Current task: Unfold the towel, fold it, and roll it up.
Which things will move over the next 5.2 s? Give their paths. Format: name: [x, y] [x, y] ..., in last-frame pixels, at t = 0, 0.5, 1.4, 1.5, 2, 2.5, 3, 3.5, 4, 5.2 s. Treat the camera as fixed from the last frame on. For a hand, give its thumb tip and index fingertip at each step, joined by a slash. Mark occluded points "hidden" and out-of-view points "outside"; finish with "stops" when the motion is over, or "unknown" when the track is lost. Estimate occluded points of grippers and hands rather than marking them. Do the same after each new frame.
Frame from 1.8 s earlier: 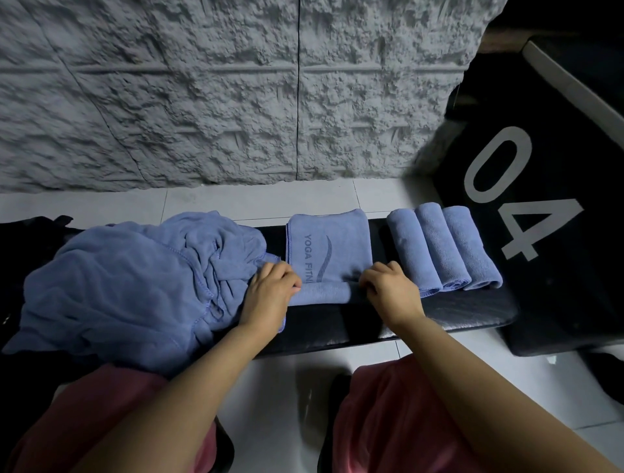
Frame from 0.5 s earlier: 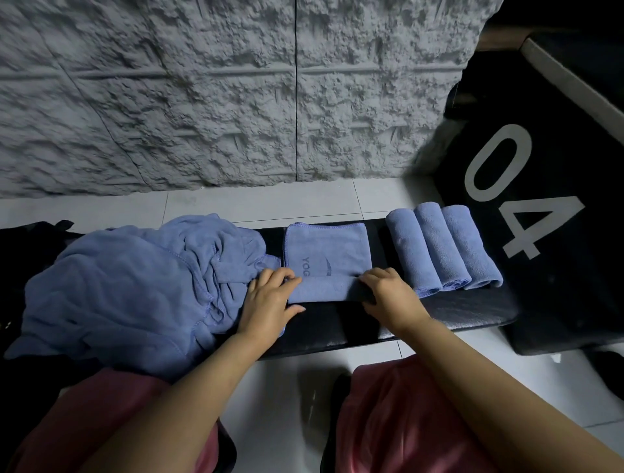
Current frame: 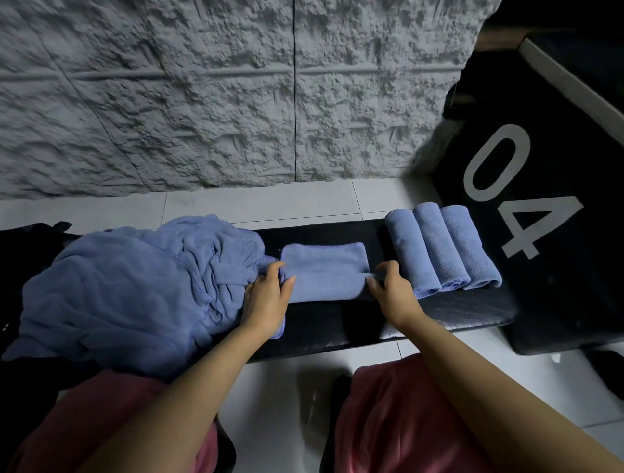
blue towel with logo: [327, 276] [322, 273] [336, 275] [338, 259] [380, 244] [385, 257] stops
blue towel with logo: hidden hidden hidden hidden hidden [223, 259] [225, 283] [228, 263] [135, 326] [228, 267]
left hand: [290, 277]/[281, 265] [302, 300]/[295, 272] [295, 300]/[331, 263] [322, 286]/[332, 249] [393, 269]/[376, 245] [293, 270]/[293, 254] [241, 232]/[248, 227] [198, 204]/[139, 218] outside [177, 209]/[154, 224]
right hand: [369, 279]/[377, 272] [365, 294]/[357, 268] [365, 256]/[375, 240] [375, 247]/[388, 226] [408, 257]/[416, 237] [394, 257]/[383, 251] [287, 251]/[293, 229] [312, 121]/[323, 104] [195, 29]/[247, 70] outside

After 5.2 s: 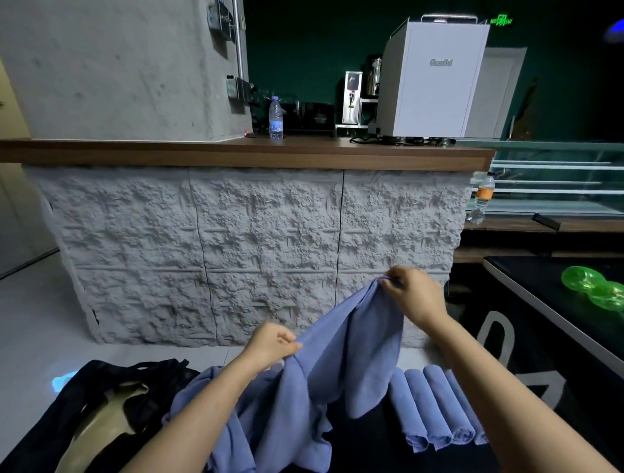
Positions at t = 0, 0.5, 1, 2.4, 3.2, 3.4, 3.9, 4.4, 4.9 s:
blue towel with logo: [322, 371] [322, 361] [354, 359] [303, 387] [307, 383] [308, 388] [325, 369] [283, 361] [303, 340]
left hand: [300, 347]/[296, 351] [338, 277]/[341, 276] [294, 320]/[298, 325] [322, 301]/[325, 300] [311, 296]/[318, 294] [311, 296]/[324, 293] [299, 273]/[302, 270] [235, 264]/[226, 258] [215, 292]/[217, 290]
right hand: [381, 277]/[385, 280] [340, 293]/[346, 296] [365, 277]/[369, 285] [322, 306]/[328, 309] [321, 295]/[316, 300] [320, 291]/[323, 293] [329, 323]/[342, 319] [377, 383]/[381, 378] [398, 300]/[397, 302]

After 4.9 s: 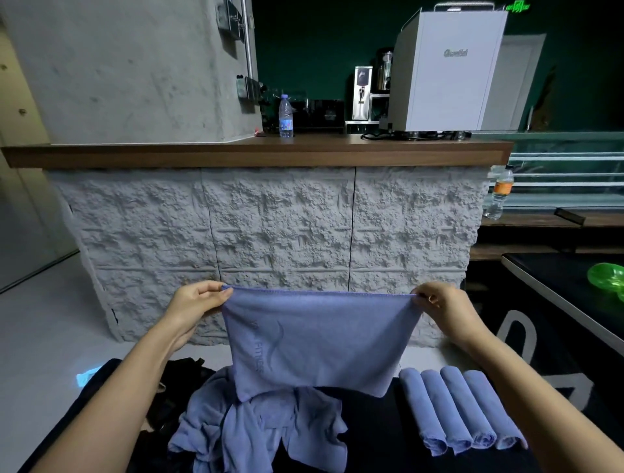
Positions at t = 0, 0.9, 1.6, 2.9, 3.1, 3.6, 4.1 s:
blue towel with logo: [317, 341] [336, 372] [347, 357] [367, 406] stops
left hand: [228, 293]/[231, 291] [329, 299]/[327, 290] [305, 322]/[308, 317] [349, 443]/[349, 411] [340, 436]/[320, 417] [366, 462]/[362, 432] [334, 436]/[336, 437]
right hand: [415, 300]/[413, 303] [341, 297]/[337, 289] [376, 330]/[384, 334] [406, 427]/[398, 430] [407, 432]/[398, 435] [419, 438]/[405, 440] [403, 449]/[399, 450]

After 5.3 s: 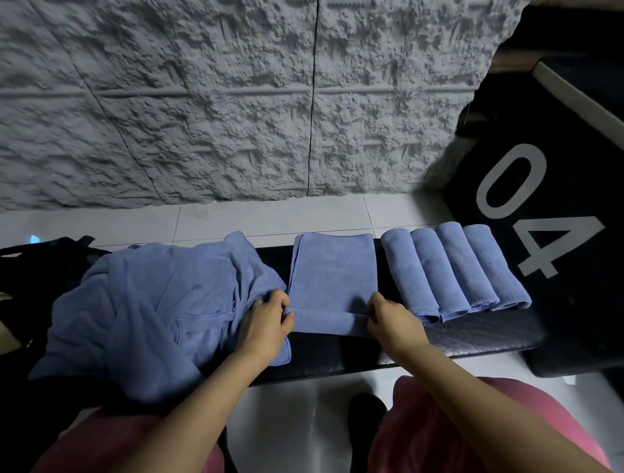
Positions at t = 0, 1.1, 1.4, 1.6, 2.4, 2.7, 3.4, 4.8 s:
blue towel with logo: [332, 286] [334, 285] [334, 284] [334, 283] [331, 296] [331, 292] [339, 285] [394, 281]
left hand: [288, 311]/[284, 306] [295, 300]/[286, 287] [304, 323]/[302, 298] [295, 313]/[301, 287] [295, 296]/[294, 291] [297, 328]/[301, 290] [309, 298]/[315, 276] [278, 347]/[256, 305]
right hand: [375, 316]/[374, 309] [372, 307]/[372, 299] [358, 343]/[368, 329] [377, 341]/[365, 313] [373, 301]/[370, 299] [364, 338]/[362, 305] [360, 306]/[349, 275] [385, 292]/[377, 274]

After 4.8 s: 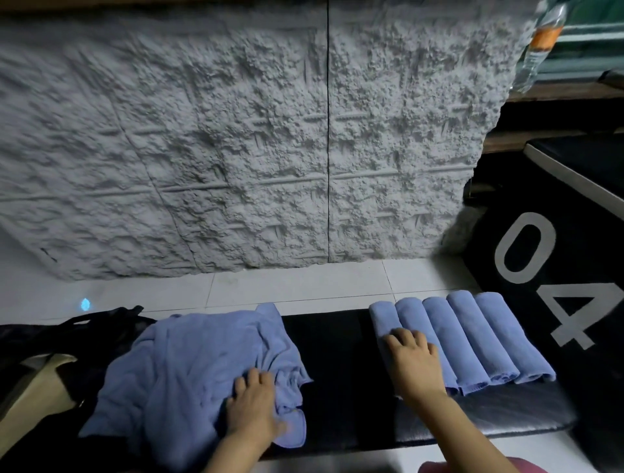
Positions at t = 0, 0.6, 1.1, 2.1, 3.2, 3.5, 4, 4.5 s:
blue towel with logo: [249, 375] [262, 389] [281, 370] [293, 313] [266, 348] [283, 338] [280, 358] [262, 346]
left hand: [291, 416]/[272, 372] [281, 414]/[287, 411] [268, 342]/[273, 346] [176, 303]/[166, 309] [233, 316]/[224, 322] [200, 264]/[211, 257] [235, 294]/[237, 297] [186, 270]/[194, 275]
right hand: [394, 362]/[385, 343] [318, 441]/[307, 413] [305, 328]/[288, 325] [367, 215]/[380, 230] [280, 211]/[275, 219] [310, 242]/[308, 219] [284, 264]/[288, 261] [324, 273]/[327, 265]

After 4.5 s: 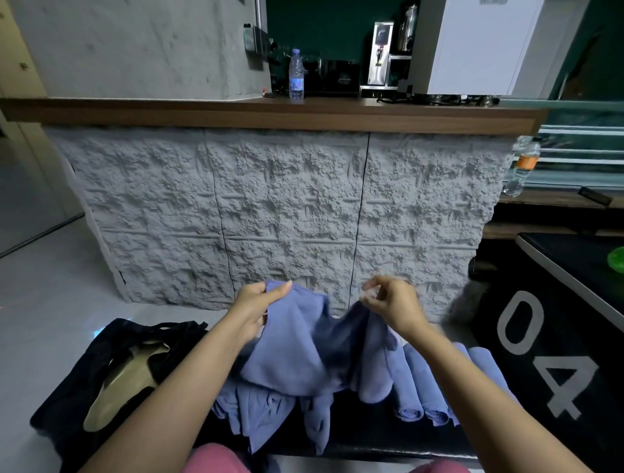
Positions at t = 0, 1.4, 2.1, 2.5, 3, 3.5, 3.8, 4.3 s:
blue towel with logo: [317, 343] [317, 367] [308, 315] [320, 316] [312, 321] [318, 350] [320, 338] [325, 339]
left hand: [292, 286]/[292, 290] [326, 274]/[328, 272] [237, 261]/[238, 259] [225, 262]/[225, 259] [230, 270]/[231, 269] [321, 263]/[324, 268] [324, 269]/[326, 260] [304, 261]/[306, 253]
right hand: [362, 299]/[364, 294] [332, 294]/[338, 286] [395, 304]/[403, 312] [406, 268]/[403, 263] [400, 263]/[403, 270] [328, 266]/[331, 274] [344, 265]/[346, 260] [347, 326]/[362, 316]

